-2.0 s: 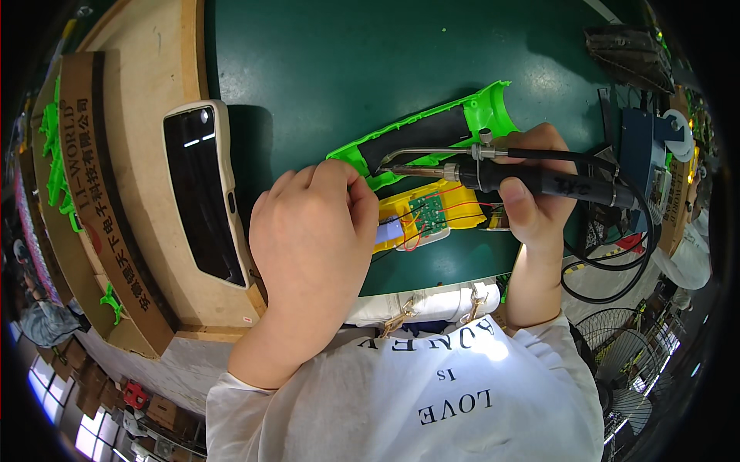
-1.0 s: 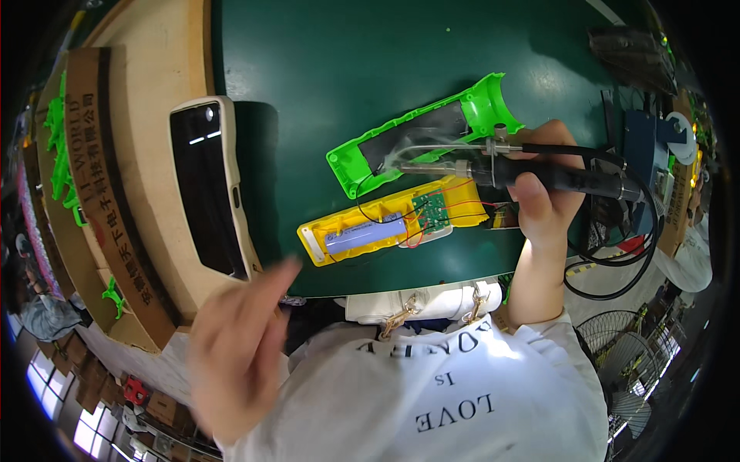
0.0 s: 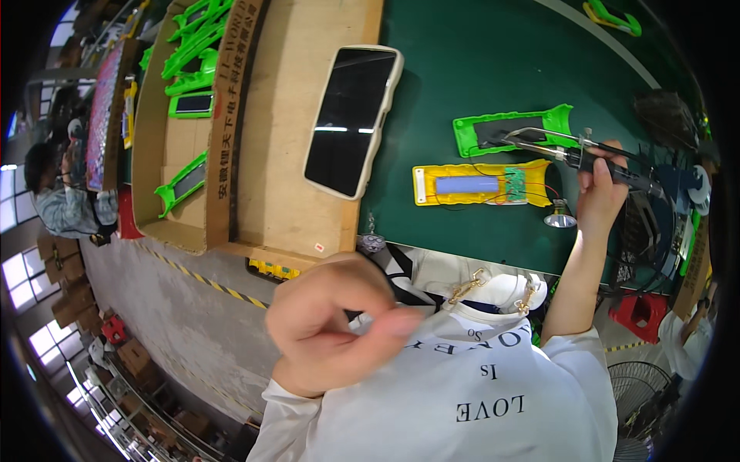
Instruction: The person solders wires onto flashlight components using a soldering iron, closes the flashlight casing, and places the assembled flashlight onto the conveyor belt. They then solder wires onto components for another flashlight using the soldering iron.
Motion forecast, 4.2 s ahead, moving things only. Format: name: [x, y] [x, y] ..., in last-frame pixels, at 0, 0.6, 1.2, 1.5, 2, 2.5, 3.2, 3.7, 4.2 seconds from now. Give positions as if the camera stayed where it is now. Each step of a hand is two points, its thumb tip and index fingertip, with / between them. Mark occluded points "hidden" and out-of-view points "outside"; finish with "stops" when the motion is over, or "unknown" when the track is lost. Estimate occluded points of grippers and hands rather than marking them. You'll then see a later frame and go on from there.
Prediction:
left hand: [413, 312]/[380, 312] [431, 334]/[385, 347] [424, 349]/[371, 392] [447, 359]/[399, 377] [460, 367]/[417, 357] [438, 336]/[388, 389] [453, 341]/[395, 377] [435, 188]/[435, 173] [444, 173]/[456, 154]
right hand: [595, 156]/[594, 148] [598, 155]/[594, 144] [597, 159]/[593, 149] [598, 158]/[593, 149] [598, 159]/[593, 148] [597, 157]/[592, 147] [599, 157]/[593, 145] [596, 167]/[596, 158] [575, 164]/[577, 149]

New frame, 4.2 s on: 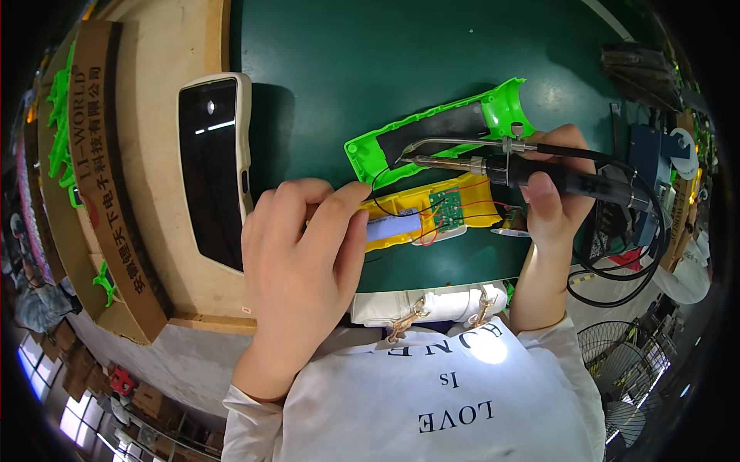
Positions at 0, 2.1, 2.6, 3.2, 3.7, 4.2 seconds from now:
black soldering iron with solder feed tube: [534, 174] [530, 158] [528, 153] [524, 154] [524, 154] [550, 152]
right hand: [533, 182]/[535, 149] [544, 160]/[543, 132] [535, 144]/[533, 136] [526, 146]/[528, 137] [530, 145]/[529, 136] [565, 139]/[556, 132]

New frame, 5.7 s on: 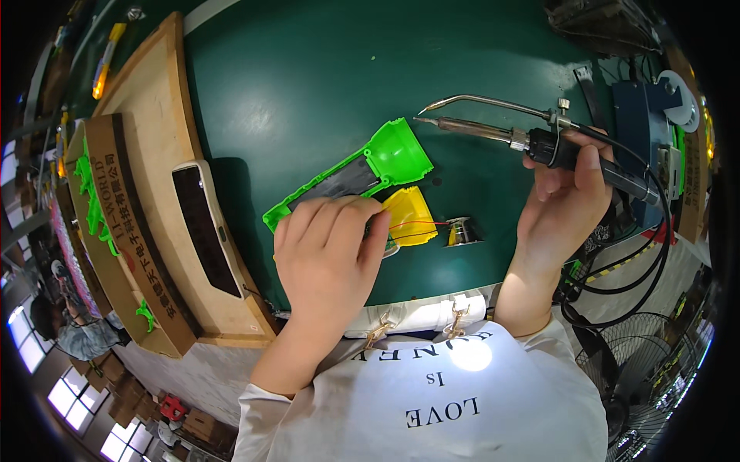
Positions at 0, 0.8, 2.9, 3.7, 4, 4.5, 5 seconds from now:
black soldering iron with solder feed tube: [555, 150] [489, 222] [440, 208] [435, 209] [452, 217] [571, 107] [527, 172]
left hand: [374, 218]/[371, 212] [353, 217]/[351, 197] [352, 210]/[349, 200] [353, 209]/[351, 201] [352, 208]/[350, 200] [354, 213]/[353, 204] [350, 206]/[350, 198]
right hand: [585, 145]/[571, 134] [465, 244]/[509, 190] [407, 221]/[437, 184] [403, 218]/[435, 181] [423, 218]/[455, 182] [596, 114]/[593, 102] [536, 164]/[546, 143]

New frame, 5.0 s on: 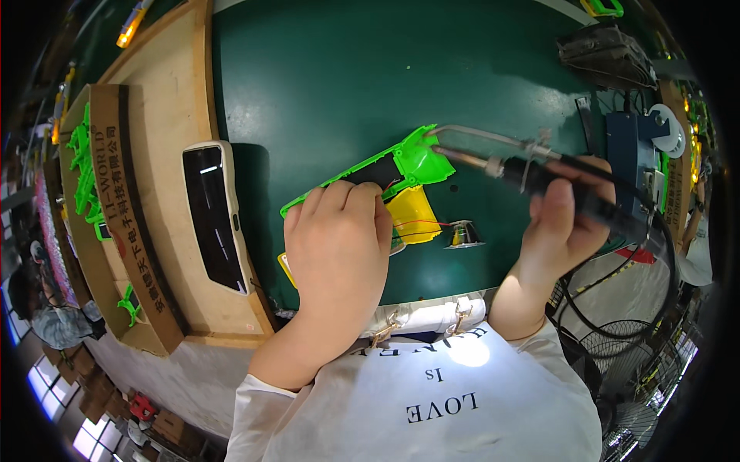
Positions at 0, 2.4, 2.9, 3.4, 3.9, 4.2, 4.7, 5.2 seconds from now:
black soldering iron with solder feed tube: [543, 181] [494, 192] [563, 130] [545, 131] [548, 126] [561, 127] [568, 131] [560, 138]
green flashlight casing half with solar panel: [372, 171] [368, 170] [368, 170] [368, 170] [368, 170] [365, 180] [362, 208] [373, 236]
yellow flashlight half with battery, wires and reflector: [395, 222] [395, 222] [395, 222] [395, 222] [395, 222] [395, 222] [395, 222] [376, 255]
right hand: [553, 175]/[559, 159] [463, 187]/[486, 170] [577, 130]/[572, 120] [558, 130]/[553, 121] [561, 122]/[557, 113] [572, 125]/[565, 114] [576, 125]/[572, 118] [563, 131]/[564, 122]

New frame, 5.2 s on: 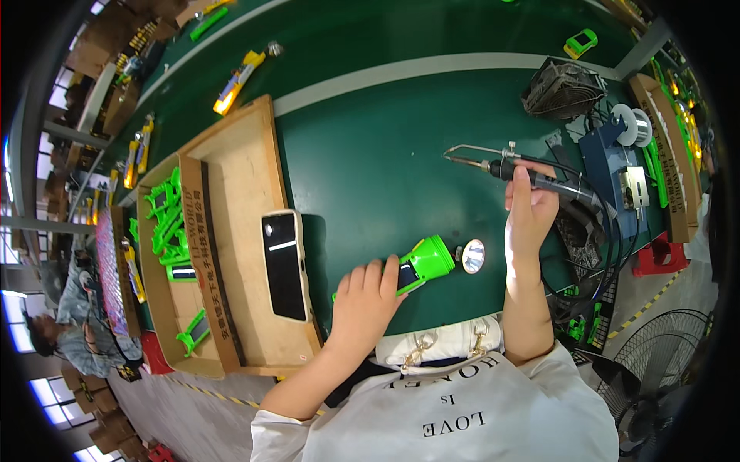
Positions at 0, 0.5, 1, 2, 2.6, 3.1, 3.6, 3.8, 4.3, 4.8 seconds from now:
black soldering iron with solder feed tube: [518, 174] [538, 181] [515, 219] [514, 214] [518, 210] [560, 233] [554, 246] [558, 244] [551, 252] [548, 254]
green flashlight casing half with solar panel: [400, 274] [319, 68] [388, 13] [367, 29] stops
yellow flashlight half with battery, wires and reflector: [404, 288] [324, 80] [393, 22] [372, 38] stops
yellow flashlight half with battery, wires and reflector: [238, 82] [238, 82] [238, 82] [249, 81] [279, 57] [375, 127] [434, 253] [415, 271] stops
left hand: [398, 295]/[391, 259] [326, 93]/[300, 71] [390, 43]/[371, 20] [287, 67]/[257, 51] [273, 81]/[263, 54] [359, 149]/[360, 117] [423, 271]/[422, 235] [412, 277]/[397, 242] [203, 282]/[187, 268] [215, 273]/[200, 264]
right hand: [517, 169]/[519, 162] [540, 178]/[540, 170] [500, 219]/[509, 205] [504, 213]/[510, 202] [502, 208]/[510, 197] [557, 230]/[556, 219] [554, 245]/[552, 235] [560, 241]/[555, 232] [554, 248]/[551, 240] [551, 250]/[549, 244]

